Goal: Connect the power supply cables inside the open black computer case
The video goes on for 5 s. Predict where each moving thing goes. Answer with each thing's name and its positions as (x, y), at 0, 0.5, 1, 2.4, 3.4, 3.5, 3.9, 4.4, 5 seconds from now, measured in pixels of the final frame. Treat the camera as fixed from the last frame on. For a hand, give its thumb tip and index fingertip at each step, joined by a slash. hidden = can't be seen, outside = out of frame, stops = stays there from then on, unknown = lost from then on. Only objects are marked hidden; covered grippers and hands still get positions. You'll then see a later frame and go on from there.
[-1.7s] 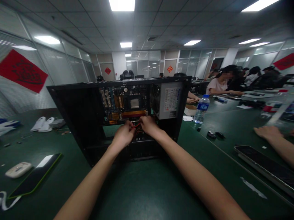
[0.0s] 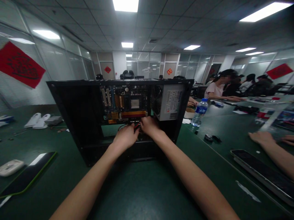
multicolored power cable bundle with black connector: (138, 126) (139, 127) (138, 126) (137, 128) hidden hidden hidden (145, 127) (134, 126)
left hand: (138, 130)/(135, 129) (138, 130)/(136, 130) (138, 130)/(135, 130) (135, 128)/(135, 129) (133, 129)/(133, 125) (134, 129)/(132, 127) (133, 131)/(133, 131) (138, 130)/(135, 135) (131, 115)/(135, 114)
right hand: (140, 124)/(141, 125) (141, 124)/(142, 125) (140, 125)/(141, 127) (137, 129)/(137, 130) (134, 131)/(130, 131) (135, 131)/(131, 131) (136, 136)/(131, 138) (137, 139)/(134, 139) (131, 121)/(139, 128)

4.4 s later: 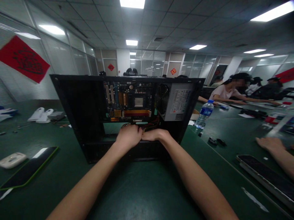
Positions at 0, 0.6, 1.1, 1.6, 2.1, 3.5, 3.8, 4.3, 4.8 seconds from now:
multicolored power cable bundle with black connector: (148, 126) (137, 125) (145, 126) (152, 126) (151, 130) (141, 121) (141, 122) (139, 131) (134, 127)
left hand: (141, 129)/(137, 134) (135, 114)/(139, 112) (130, 129)/(133, 105) (141, 137)/(141, 138) (142, 134)/(139, 130) (140, 132)/(145, 110) (141, 133)/(146, 110) (136, 138)/(147, 112) (134, 135)/(135, 128)
right hand: (139, 138)/(137, 138) (134, 119)/(142, 127) (139, 115)/(149, 130) (151, 119)/(157, 131) (148, 128)/(149, 136) (137, 130)/(130, 112) (138, 130)/(130, 113) (137, 137)/(131, 135) (133, 131)/(130, 129)

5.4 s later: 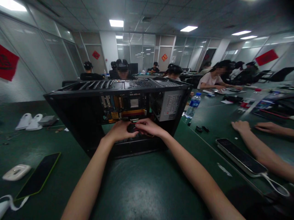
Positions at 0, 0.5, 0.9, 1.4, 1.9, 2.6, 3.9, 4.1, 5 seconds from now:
left hand: (137, 133)/(135, 127) (138, 136)/(135, 129) (138, 136)/(134, 128) (136, 132)/(133, 121) (134, 127)/(133, 118) (130, 122)/(130, 118) (130, 128)/(129, 130) (130, 129)/(129, 129) (132, 127)/(129, 135)
right hand: (135, 126)/(137, 131) (134, 126)/(138, 132) (134, 127)/(138, 134) (135, 123)/(139, 131) (138, 119)/(140, 127) (139, 122)/(133, 110) (138, 128)/(135, 124) (136, 130)/(130, 126) (139, 126)/(137, 125)

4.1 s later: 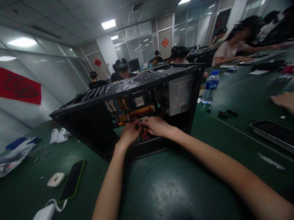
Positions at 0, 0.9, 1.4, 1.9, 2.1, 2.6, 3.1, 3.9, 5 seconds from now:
right hand: (147, 129)/(141, 126) (149, 124)/(147, 123) (148, 126)/(145, 124) (148, 126)/(144, 123) (148, 126)/(145, 124) (148, 125)/(145, 121) (150, 122)/(147, 123) (149, 122)/(148, 119) (149, 122)/(147, 120)

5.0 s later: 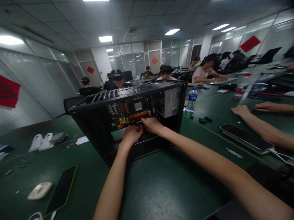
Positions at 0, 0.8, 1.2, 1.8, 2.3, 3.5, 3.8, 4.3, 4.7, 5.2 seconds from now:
right hand: (146, 125)/(143, 124) (145, 124)/(143, 123) (147, 123)/(146, 122) (146, 123)/(146, 123) (147, 125)/(148, 127) (148, 135)/(152, 138) stops

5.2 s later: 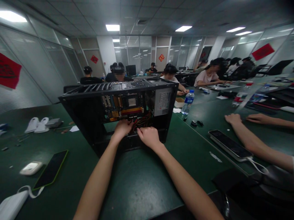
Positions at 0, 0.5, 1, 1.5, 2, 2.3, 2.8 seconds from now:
left hand: (133, 123)/(131, 128) (133, 124)/(131, 128) (133, 124)/(132, 128) (131, 123)/(129, 121) (133, 135)/(126, 135) (133, 135)/(129, 129) (135, 127)/(133, 123)
right hand: (138, 130)/(141, 135) (139, 121)/(138, 123) (139, 121)/(138, 123) (139, 122)/(140, 123) (139, 127)/(143, 131) stops

